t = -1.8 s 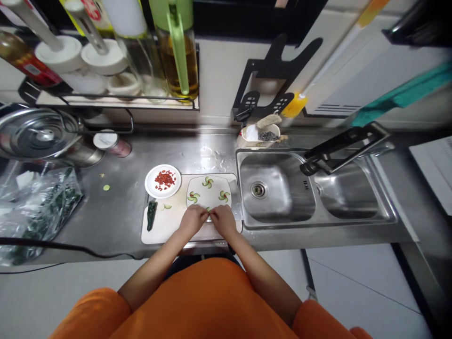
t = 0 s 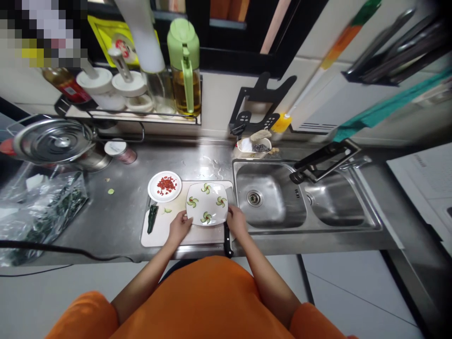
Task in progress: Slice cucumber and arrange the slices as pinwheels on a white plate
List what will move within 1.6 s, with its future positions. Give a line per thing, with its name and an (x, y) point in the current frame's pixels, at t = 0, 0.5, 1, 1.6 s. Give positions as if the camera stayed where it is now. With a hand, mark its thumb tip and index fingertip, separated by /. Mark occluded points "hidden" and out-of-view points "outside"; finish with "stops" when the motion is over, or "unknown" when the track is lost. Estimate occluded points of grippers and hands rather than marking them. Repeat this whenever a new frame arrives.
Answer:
right hand: (231, 213)/(225, 207) (230, 213)/(224, 208) (228, 211)/(225, 207) (218, 213)/(221, 204)

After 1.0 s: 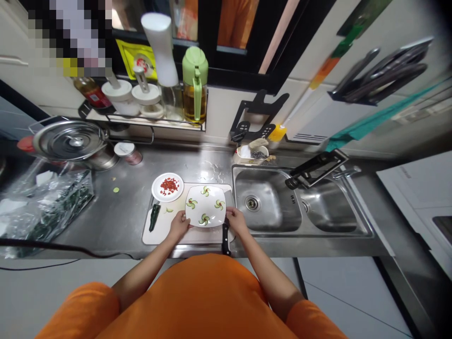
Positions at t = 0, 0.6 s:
right hand: (227, 212)/(224, 209) (217, 213)/(220, 205)

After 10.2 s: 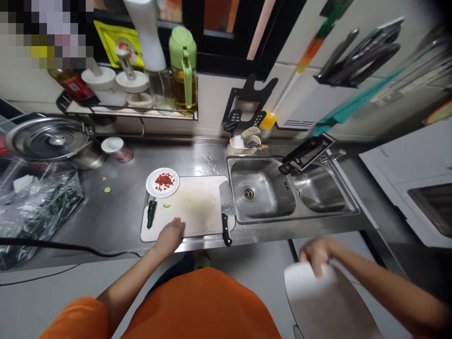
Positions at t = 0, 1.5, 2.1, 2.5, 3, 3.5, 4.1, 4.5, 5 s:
dark green cucumber piece: (151, 213) (151, 213) (151, 209) (191, 209) (195, 208) stops
black-handled kitchen knife: (225, 212) (225, 212) (225, 212) (227, 205) (209, 205) (207, 206) (204, 201) (207, 207) (209, 211)
left hand: (178, 231)/(183, 227) (182, 227)/(185, 224) (153, 210)/(147, 207) (189, 212)/(191, 205) (195, 212)/(195, 203) (195, 214)/(194, 205) (201, 211)/(202, 205) stops

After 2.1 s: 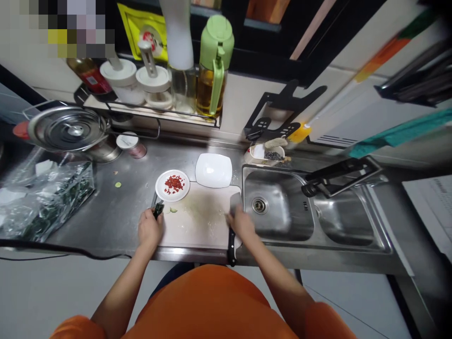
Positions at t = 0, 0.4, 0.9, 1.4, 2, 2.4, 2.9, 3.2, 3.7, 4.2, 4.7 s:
dark green cucumber piece: (157, 213) (197, 220) (201, 219) (201, 219) (205, 219) stops
black-handled kitchen knife: (234, 227) (236, 220) (218, 219) (215, 218) (212, 213) (215, 219) (217, 225) (217, 225) (217, 224) (216, 223) (212, 219)
left hand: (159, 214)/(154, 210) (195, 224)/(199, 216) (201, 224)/(203, 213) (201, 225)/(201, 215) (208, 224)/(210, 217) stops
right hand: (229, 213)/(236, 208) (236, 235)/(238, 229) (228, 239)/(223, 228) (224, 234)/(221, 227) (225, 229)/(217, 220) (229, 236)/(220, 226) (233, 242)/(223, 234) (234, 242)/(223, 233) (235, 240)/(225, 236) (232, 238)/(223, 233) (227, 233)/(219, 229)

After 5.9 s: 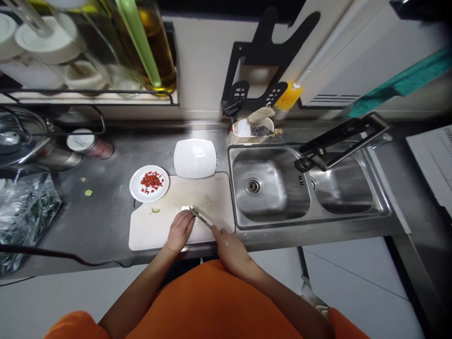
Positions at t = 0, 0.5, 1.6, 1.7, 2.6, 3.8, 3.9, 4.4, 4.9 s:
black-handled kitchen knife: (206, 221) (206, 221) (201, 214) (199, 213) (205, 220) (205, 220) (204, 220) (201, 216) (199, 213)
right hand: (223, 237)/(214, 230) (223, 236)/(214, 230) (217, 229)/(209, 225) (215, 227)/(208, 223) (223, 237)/(213, 231) (222, 235)/(213, 230) (221, 234)/(212, 230) (217, 230)/(209, 227) (213, 226)/(206, 222)

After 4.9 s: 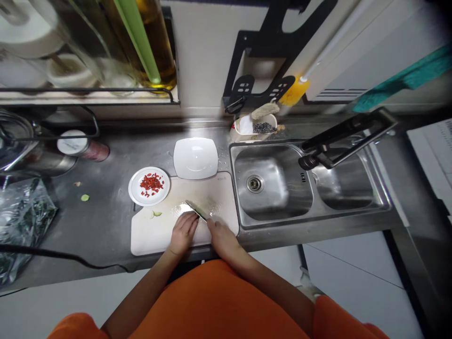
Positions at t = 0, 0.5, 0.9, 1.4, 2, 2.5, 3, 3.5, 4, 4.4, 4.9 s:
dark green cucumber piece: (195, 216) (195, 216) (194, 216) (194, 215) (194, 215) (195, 215) (195, 216) (181, 231) (188, 223) (194, 218) (193, 217)
black-handled kitchen knife: (202, 215) (211, 220) (212, 227) (211, 226) (210, 224) (206, 220) (204, 218) (226, 211) (232, 233) (217, 224) (212, 227)
bunch of round cucumber slices: hidden hidden hidden hidden hidden hidden hidden (215, 206) (211, 199) stops
left hand: (196, 221)/(199, 215) (196, 222)/(198, 215) (196, 222)/(198, 216) (196, 221)/(198, 217) (196, 221)/(198, 216) (196, 221)/(199, 216) (196, 221)/(199, 216) (214, 213)/(210, 204) (208, 198)/(206, 200) (196, 223)/(197, 219) (195, 222)/(197, 217)
right hand: (217, 228)/(210, 224) (229, 236)/(219, 228) (232, 246)/(220, 238) (231, 244)/(220, 240) (227, 240)/(218, 236) (222, 234)/(215, 231) (221, 231)/(213, 225) (228, 219)/(224, 209) (240, 241)/(234, 235) (230, 240)/(223, 233) (227, 246)/(217, 234)

